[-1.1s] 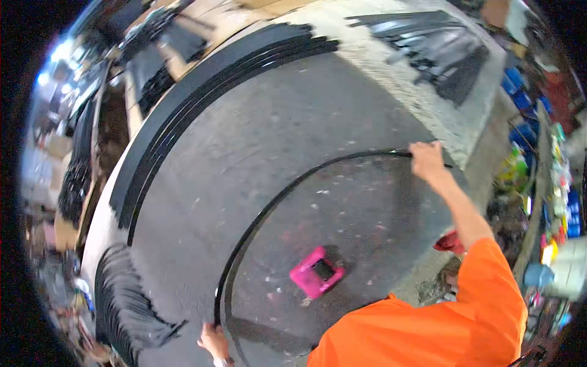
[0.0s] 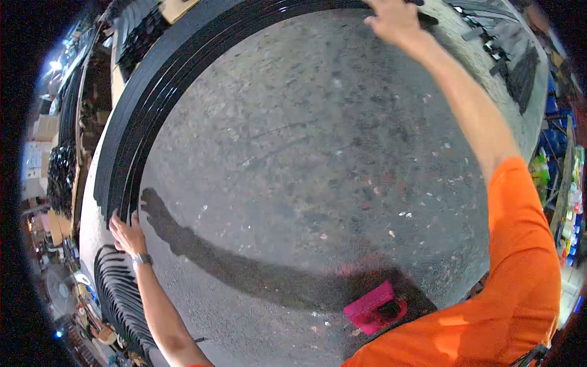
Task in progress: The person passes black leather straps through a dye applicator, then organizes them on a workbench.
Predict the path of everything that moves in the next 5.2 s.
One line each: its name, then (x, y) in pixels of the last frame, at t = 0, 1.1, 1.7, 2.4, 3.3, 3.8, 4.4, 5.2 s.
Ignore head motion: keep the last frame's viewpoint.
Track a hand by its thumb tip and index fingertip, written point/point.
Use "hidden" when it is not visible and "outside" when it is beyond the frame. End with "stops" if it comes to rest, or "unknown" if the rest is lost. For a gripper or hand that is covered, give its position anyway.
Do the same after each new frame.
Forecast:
long black leather strap: (190, 72) (217, 64) stops
long black leather strap: (184, 67) (184, 67) (184, 67) (184, 67) (184, 67) (184, 67) (184, 67) (135, 130)
left hand: (133, 215)/(118, 211) (169, 209)/(156, 211) (376, 114)/(302, 86) (368, 117)/(299, 86) unknown
right hand: (371, 19)/(370, 2) (402, 41)/(412, 25) (447, 9)/outside (434, 6)/outside (430, 12)/outside (442, 53)/(440, 30) (447, 156)/(446, 133) (280, 233)/(301, 185)

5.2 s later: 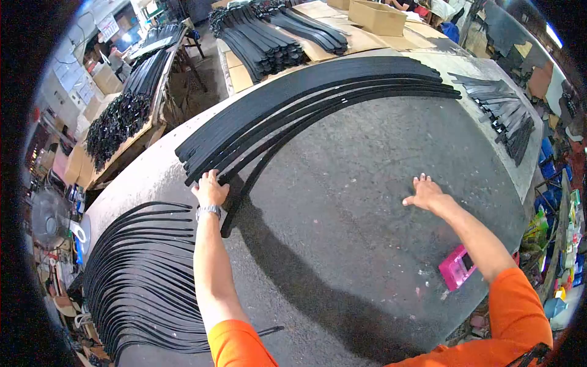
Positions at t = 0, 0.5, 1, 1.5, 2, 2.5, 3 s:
long black leather strap: (323, 113) (323, 113) (319, 117) (311, 118) (311, 119) (304, 122) (304, 122)
long black leather strap: (319, 107) (323, 107) (304, 116) stops
left hand: (224, 186)/(215, 172) (225, 172)/(223, 165) (245, 186)/(227, 179) (215, 187)/(212, 175) (216, 186)/(209, 170) (228, 193)/(217, 185) (241, 202)/(224, 198)

